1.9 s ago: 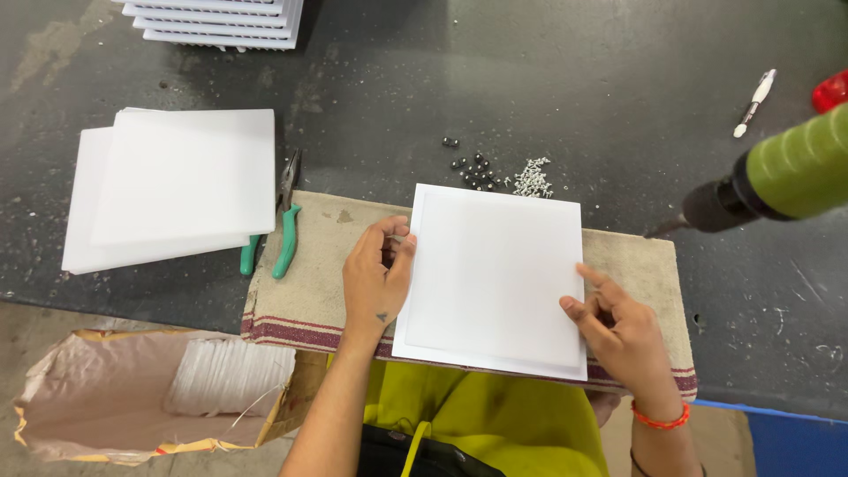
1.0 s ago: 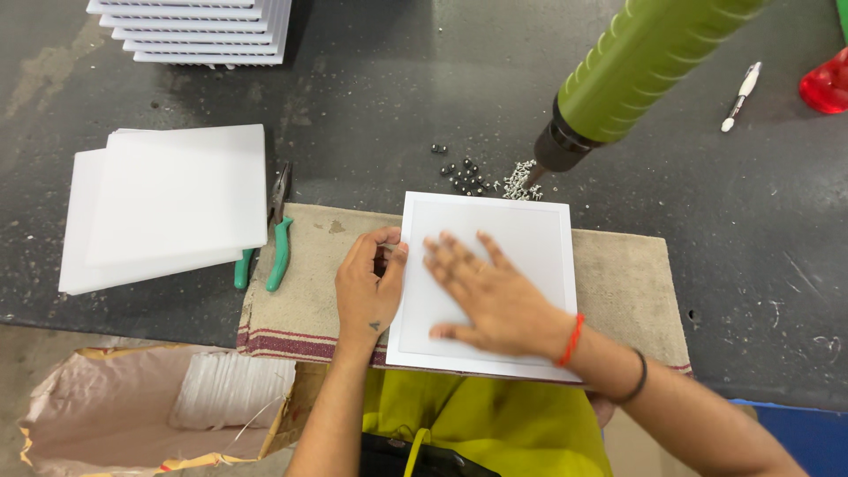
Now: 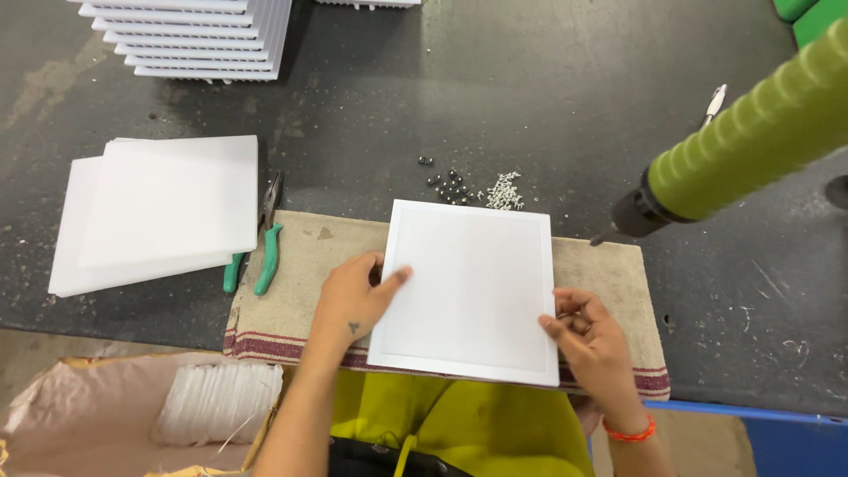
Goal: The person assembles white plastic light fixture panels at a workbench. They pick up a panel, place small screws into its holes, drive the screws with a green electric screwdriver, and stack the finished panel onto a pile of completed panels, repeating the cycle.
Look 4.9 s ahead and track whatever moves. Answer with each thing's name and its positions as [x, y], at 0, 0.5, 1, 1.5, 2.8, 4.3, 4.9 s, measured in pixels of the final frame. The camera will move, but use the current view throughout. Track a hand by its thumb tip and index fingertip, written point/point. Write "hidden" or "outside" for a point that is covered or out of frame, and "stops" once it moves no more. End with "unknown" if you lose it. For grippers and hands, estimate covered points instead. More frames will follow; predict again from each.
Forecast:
white square light panel: [468, 291] [387, 387] [510, 269] [506, 270] [509, 305] [516, 297] [513, 298]
green electric screwdriver: [749, 143] [749, 143] [749, 143] [749, 143] [749, 143] [749, 143] [809, 198]
left hand: [407, 276]/[391, 272] [339, 386]/[313, 353] [420, 277]/[427, 193] [465, 269]/[442, 231] [479, 329]/[447, 279] [475, 325]/[450, 272] [480, 324]/[457, 272]
right hand: [545, 318]/[552, 294] [524, 407]/[538, 401] [549, 292]/[560, 259] [537, 212]/[538, 205] [584, 289]/[560, 270] [583, 164]/[682, 47] [821, 179]/[736, 149]

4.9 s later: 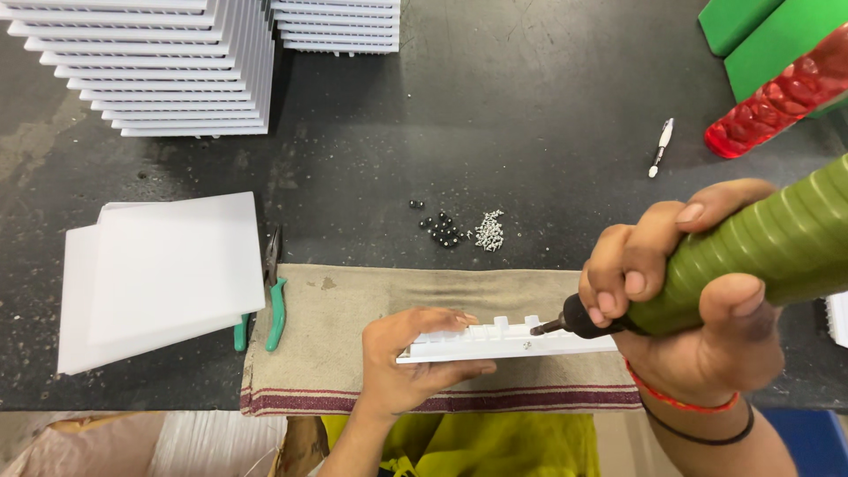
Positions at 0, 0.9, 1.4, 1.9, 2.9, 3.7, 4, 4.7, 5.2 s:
white square light panel: [514, 343] [510, 342] [511, 343] [507, 338] [436, 343] [511, 323] [514, 340] [522, 383] [520, 362]
green electric screwdriver: [749, 258] [731, 270] [723, 254] [709, 199] [644, 135] stops
left hand: [487, 368]/[463, 324] [491, 365]/[462, 324] [490, 365]/[464, 323] [484, 357]/[459, 317] [349, 389]/[358, 354] [471, 336]/[444, 299] [472, 366]/[446, 319] [480, 414]/[451, 366] [480, 388]/[452, 341]
right hand: [754, 291]/[693, 244] [749, 303]/[684, 258] [672, 292]/[663, 248] [627, 254]/[627, 216] [496, 410]/[495, 388] [538, 226]/[526, 227] [506, 225]/[497, 222] [499, 232]/[501, 229] [530, 233]/[529, 217]

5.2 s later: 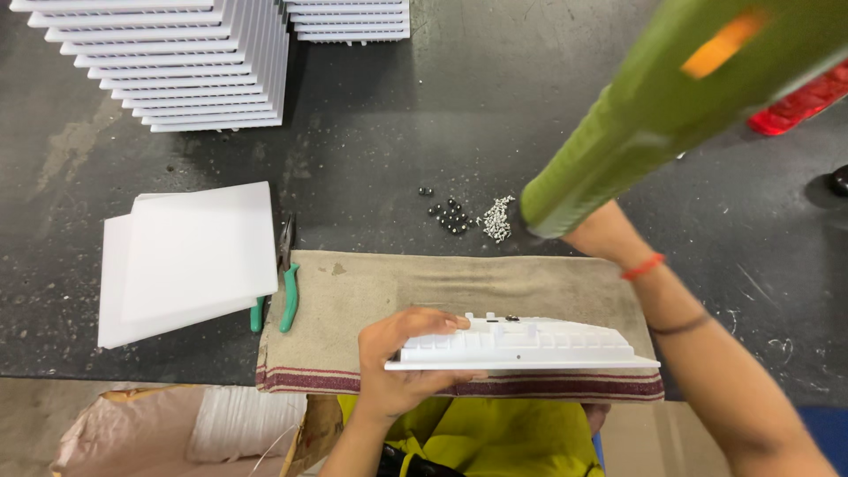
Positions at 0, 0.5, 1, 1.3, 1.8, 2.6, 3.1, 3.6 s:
white square light panel: [519, 347] [513, 346] [509, 340] [523, 334] [536, 331] [529, 329] [533, 333] [530, 319]
green electric screwdriver: [662, 106] [662, 106] [662, 106] [662, 106] [759, 196] [746, 282] [745, 247] [781, 189]
left hand: [479, 372]/[451, 325] [479, 367]/[453, 322] [481, 360]/[457, 319] [482, 357]/[456, 314] [481, 355]/[458, 312] stops
right hand: [543, 219]/[542, 202] [547, 348]/[525, 335] [549, 352]/[528, 345] [566, 350]/[543, 330] [705, 237]/[707, 188] [778, 311]/[714, 258] [628, 291]/[663, 222] [707, 271]/[669, 182]

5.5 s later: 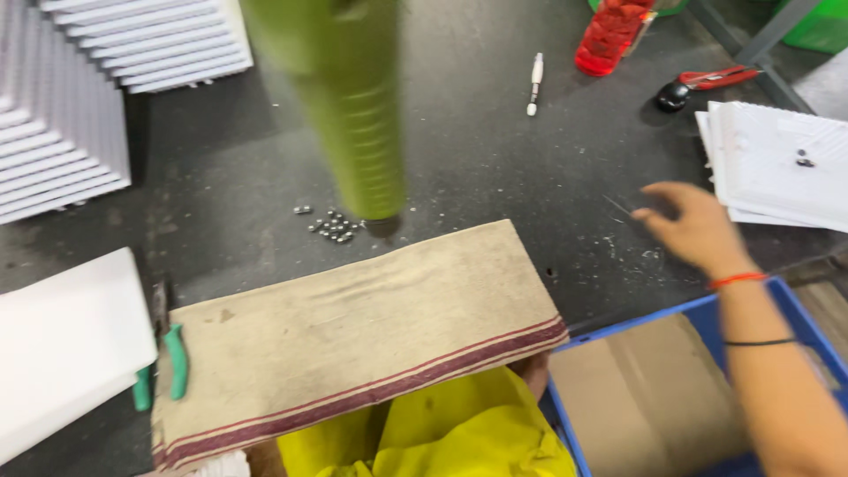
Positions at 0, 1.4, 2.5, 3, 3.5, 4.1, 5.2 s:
tall stack of white panels: [56, 126] [56, 126] [56, 126] [56, 126] [56, 126] [18, 148] [22, 152]
right hand: [639, 215]/[650, 191] [402, 149]/[403, 148] [308, 104]/[298, 104] [311, 73]/[306, 70] [193, 140]/[190, 138] [157, 145]/[143, 139] [155, 169]/[151, 175]

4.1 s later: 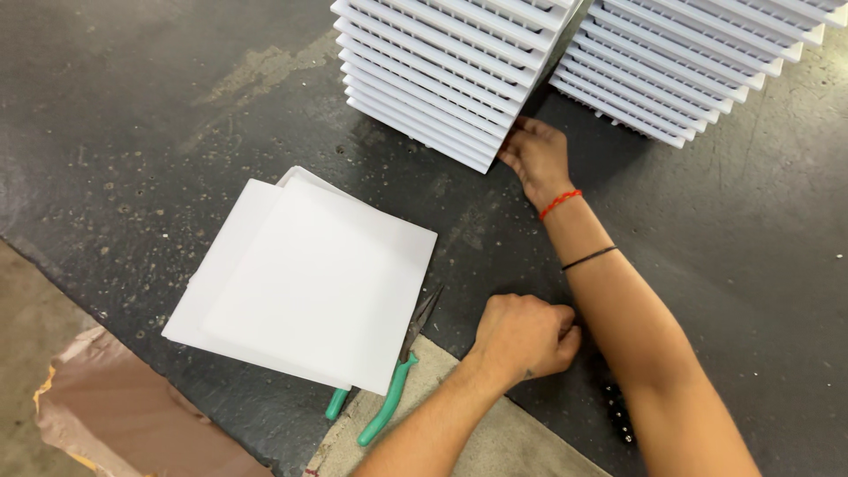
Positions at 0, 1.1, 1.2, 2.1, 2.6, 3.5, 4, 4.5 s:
tall stack of white panels: [448, 73] [439, 72] [442, 75] [446, 80] [485, 97] [738, 247] [736, 289] [736, 289]
white square light panel: hidden hidden hidden hidden [574, 13] [842, 158] outside outside
left hand: [574, 331]/[554, 335] [584, 345]/[567, 336] [583, 345]/[566, 336] [571, 336]/[554, 340] [578, 334]/[553, 343] [565, 320]/[543, 328] [571, 308]/[551, 313] [566, 349]/[595, 326]
right hand: [510, 131]/[502, 113] [485, 145]/[475, 146] [485, 147]/[476, 147] [493, 145]/[485, 145] [548, 181]/[536, 179] [748, 299]/[724, 290] outside outside

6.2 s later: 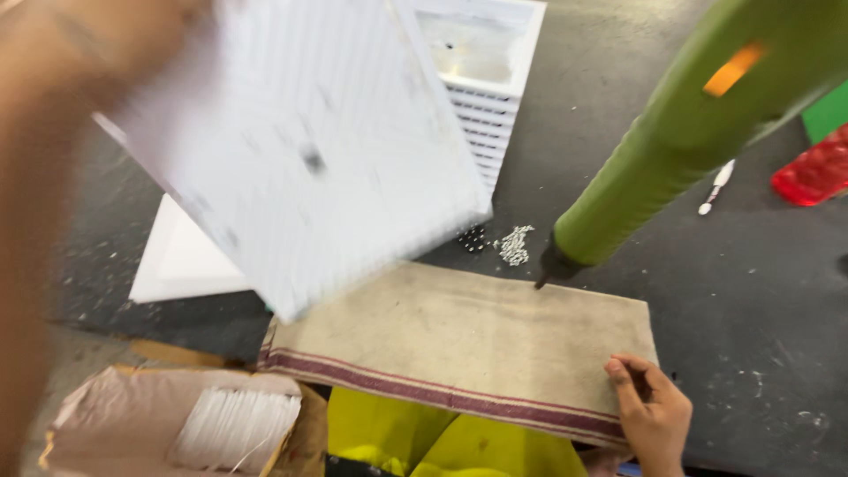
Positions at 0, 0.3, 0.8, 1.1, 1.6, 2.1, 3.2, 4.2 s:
green electric screwdriver: [682, 119] [682, 119] [682, 119] [682, 119] [682, 119] [669, 249] [631, 280] [614, 284]
white square light panel: hidden [440, 334] [494, 359] [495, 356] [498, 341] stops
right hand: [615, 364]/[619, 359] [616, 362]/[620, 357] [615, 369]/[621, 364] [637, 353]/[627, 350] [643, 226]/[667, 177] [585, 266]/[626, 221] [545, 286]/[571, 273] [544, 282]/[567, 270]

